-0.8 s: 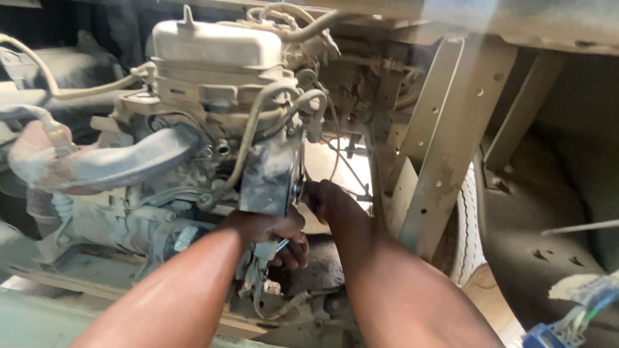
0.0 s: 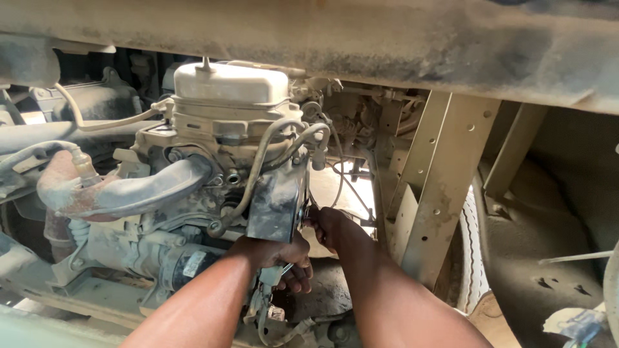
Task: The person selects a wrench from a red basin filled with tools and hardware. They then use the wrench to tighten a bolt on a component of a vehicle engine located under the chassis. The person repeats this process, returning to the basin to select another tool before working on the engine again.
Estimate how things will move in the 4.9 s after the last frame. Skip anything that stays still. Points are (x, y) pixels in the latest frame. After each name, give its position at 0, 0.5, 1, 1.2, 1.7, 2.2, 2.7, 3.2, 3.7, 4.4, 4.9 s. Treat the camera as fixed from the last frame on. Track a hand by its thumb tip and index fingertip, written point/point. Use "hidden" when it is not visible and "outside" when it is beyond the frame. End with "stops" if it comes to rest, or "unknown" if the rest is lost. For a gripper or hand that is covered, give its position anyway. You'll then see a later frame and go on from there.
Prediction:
small metal wrench: (308, 214) (308, 215) (307, 215) (308, 215) (309, 215) (313, 216) (320, 224) (319, 227) (318, 226) (319, 230) (321, 231)
right hand: (312, 210)/(307, 217) (310, 213)/(306, 221) (311, 211)/(306, 218) (310, 216)/(307, 220) (309, 218)/(314, 224) (313, 216)/(318, 217) (312, 216)/(314, 219) (309, 221)/(313, 221) (309, 218)/(314, 221) (309, 221)/(310, 223) (306, 224)/(306, 227)

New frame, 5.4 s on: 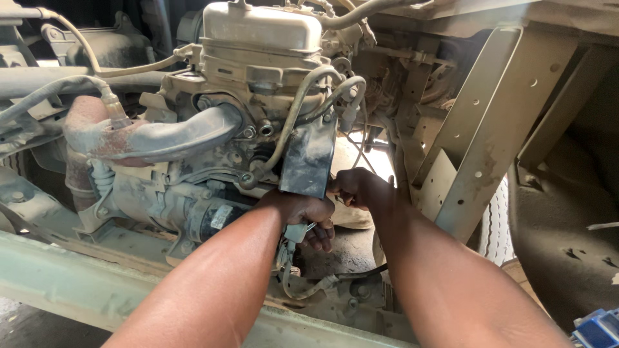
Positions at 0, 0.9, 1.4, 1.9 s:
small metal wrench: (340, 196) (333, 190) (333, 188) (330, 186)

